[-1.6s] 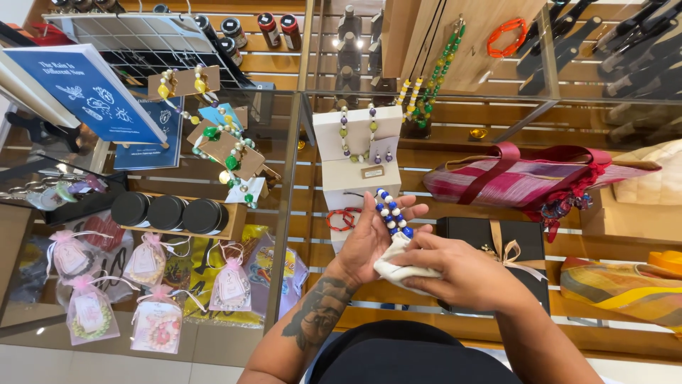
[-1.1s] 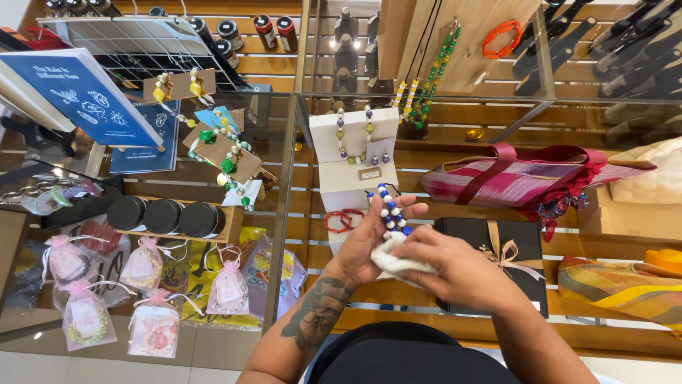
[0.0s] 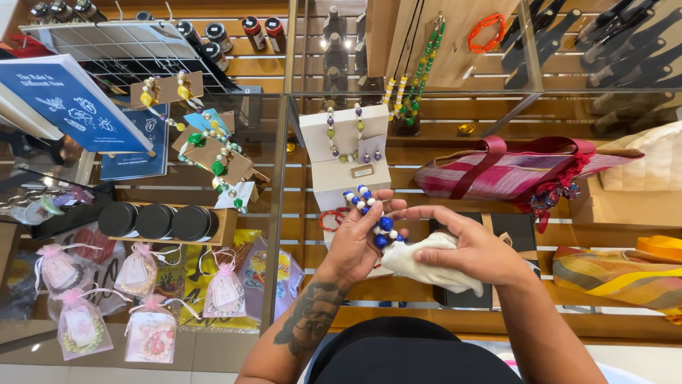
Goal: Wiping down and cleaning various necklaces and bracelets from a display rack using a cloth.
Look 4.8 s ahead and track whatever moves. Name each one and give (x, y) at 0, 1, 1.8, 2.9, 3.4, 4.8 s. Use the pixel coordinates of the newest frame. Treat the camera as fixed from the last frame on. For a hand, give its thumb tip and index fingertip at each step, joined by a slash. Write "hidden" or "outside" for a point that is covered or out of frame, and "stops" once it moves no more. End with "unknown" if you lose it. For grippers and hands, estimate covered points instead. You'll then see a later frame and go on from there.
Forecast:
blue and white beaded necklace: (375, 219) (402, 226) (404, 226) (387, 221) (387, 206) (398, 244)
white cleaning cloth: (428, 265) (409, 283) (431, 261) (404, 267) (394, 241) (411, 215)
left hand: (378, 202)/(388, 191) (409, 245)/(417, 220) (403, 251)/(410, 246) (386, 208)/(400, 204) (370, 199)/(405, 198) (373, 205)/(408, 205)
right hand: (418, 263)/(407, 223) (391, 264)/(394, 266) (416, 242)/(411, 236) (412, 290)/(401, 270) (393, 263)/(386, 236) (412, 239)/(408, 215)

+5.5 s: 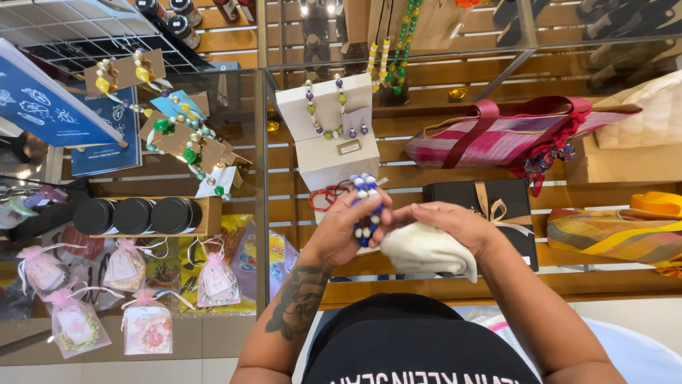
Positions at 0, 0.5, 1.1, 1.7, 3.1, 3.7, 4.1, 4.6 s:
blue and white beaded necklace: (367, 210) (393, 227) (380, 235) (376, 244) (364, 178) (393, 207) (394, 202) (388, 245)
white cleaning cloth: (426, 251) (430, 250) (411, 281) (410, 287) (392, 211) (413, 261) (410, 256) (428, 208)
left hand: (376, 194)/(387, 198) (384, 228)/(399, 231) (366, 184)/(387, 186) (361, 183)/(385, 188) (383, 197)/(405, 164) (409, 211)/(434, 190) (379, 209)/(410, 171) (399, 225)/(412, 228)
right hand: (412, 207)/(388, 221) (414, 207)/(395, 204) (382, 248)/(376, 258) (380, 259)/(377, 269) (389, 241)/(393, 203) (394, 243)/(388, 220) (396, 224)/(401, 238) (422, 152)/(413, 165)

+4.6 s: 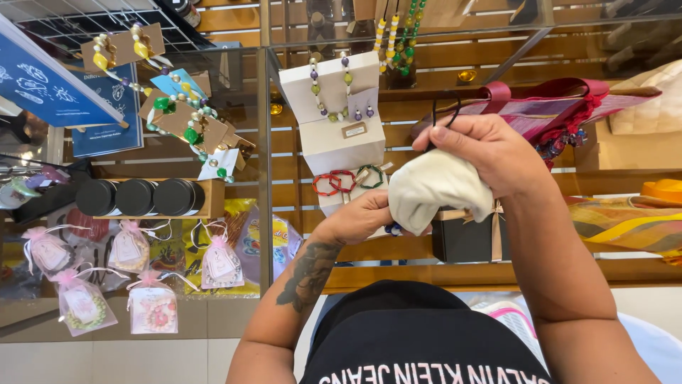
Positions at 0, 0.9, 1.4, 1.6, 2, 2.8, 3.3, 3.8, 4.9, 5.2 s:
blue and white beaded necklace: (394, 227) (412, 174) (407, 180) (416, 177) (417, 179) (376, 184) (370, 161) (381, 188) (403, 192) (398, 188)
white cleaning cloth: (437, 189) (442, 196) (444, 231) (429, 226) (434, 216) (406, 226) (392, 181) (443, 179) (431, 231) (433, 225)
left hand: (405, 207)/(419, 210) (406, 195)/(416, 203) (408, 192)/(405, 216) (403, 191)/(404, 215) (399, 205)/(401, 220) (350, 141)/(370, 154) (358, 144)/(379, 158) (367, 153)/(390, 171) (403, 219)/(389, 223) (398, 216)/(381, 221)
right hand: (433, 129)/(422, 143) (434, 145)/(417, 144) (414, 203)/(392, 180) (408, 190)/(396, 180) (425, 173)/(416, 172) (408, 246)/(399, 233) (387, 211)/(387, 182) (444, 161)/(441, 148) (410, 190)/(394, 196) (419, 185)/(397, 172)

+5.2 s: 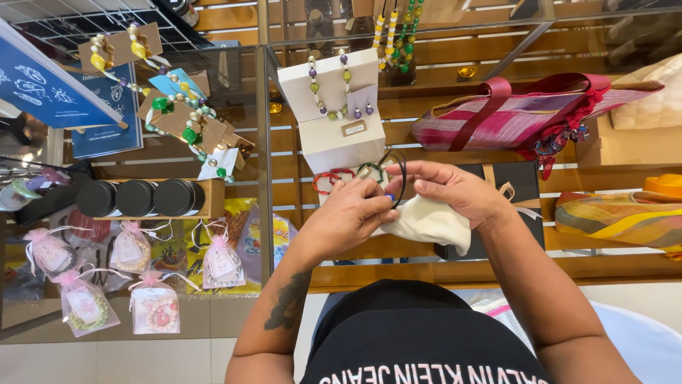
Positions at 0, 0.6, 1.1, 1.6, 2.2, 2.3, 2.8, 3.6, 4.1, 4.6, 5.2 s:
blue and white beaded necklace: (395, 187) (398, 189) (387, 197) (405, 182) (420, 151) (412, 172) (408, 151) (424, 51) (429, 22) outside outside
white cleaning cloth: (430, 223) (450, 198) (474, 223) (459, 215) (478, 187) (477, 186) (487, 155) outside outside outside outside
left hand: (395, 215)/(379, 220) (380, 214)/(372, 219) (384, 207)/(391, 202) (398, 179)/(406, 156) (429, 152)/(434, 135) (433, 146)/(437, 136) (446, 95)/(448, 94) outside outside outside outside
right hand: (416, 184)/(395, 170) (450, 151)/(434, 153) (480, 176)/(455, 189) (459, 183)/(424, 155) (477, 140)/(452, 144) (471, 141)/(453, 147) (480, 113)/(465, 117) outside outside outside outside

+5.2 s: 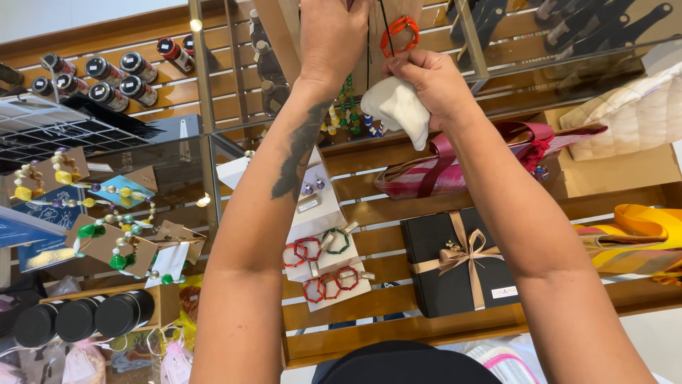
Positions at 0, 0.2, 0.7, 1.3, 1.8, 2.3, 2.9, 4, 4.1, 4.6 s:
white cleaning cloth: (399, 109) (397, 109) (401, 114) (417, 131) (440, 181) (434, 225) (430, 262) (401, 191) (401, 181) (399, 190)
green beaded necklace: (347, 110) (347, 110) (347, 110) (347, 110) (347, 110) (347, 110) (347, 110) (347, 110) (347, 110) (360, 86)
left hand: outside/(363, 1) outside/(367, 0) (375, 14)/(371, 21) (374, 20)/(372, 29) (376, 21)/(375, 23) (371, 35)/(372, 26) (388, 180)/(390, 167) (369, 122)/(351, 98) (362, 104)/(341, 74) (353, 68)/(349, 65)
right hand: (396, 64)/(386, 65) (394, 65)/(386, 67) (388, 75)/(384, 73) (412, 93)/(406, 93) (449, 145)/(440, 142) (437, 191)/(426, 189) (433, 228)/(424, 226) (405, 176)/(404, 165) (407, 169)/(402, 159) (403, 180)/(400, 170)

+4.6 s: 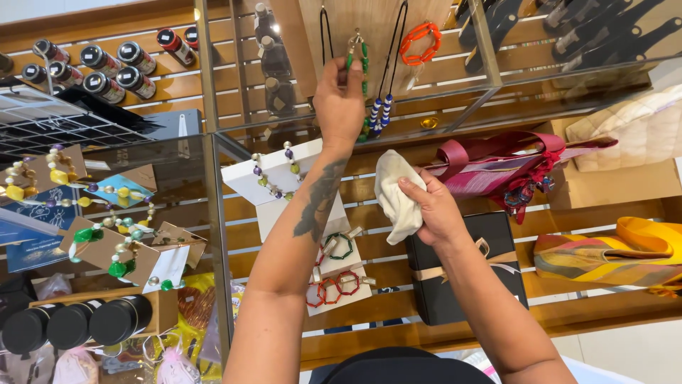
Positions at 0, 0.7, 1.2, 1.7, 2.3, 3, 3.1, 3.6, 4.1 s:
white cleaning cloth: (399, 194) (401, 209) (416, 230) (408, 261) (325, 375) outside outside outside outside
green beaded necklace: (363, 85) (380, 101) (355, 266) hidden outside hidden hidden hidden hidden
left hand: (358, 68)/(354, 64) (364, 47)/(363, 46) (364, 112)/(366, 106) (362, 260)/(364, 243) outside outside outside outside outside
right hand: (404, 184)/(401, 173) (406, 199)/(401, 188) (424, 218)/(418, 207) (398, 270)/(419, 223) outside/(307, 339) outside/(324, 377) outside/(353, 369) outside outside

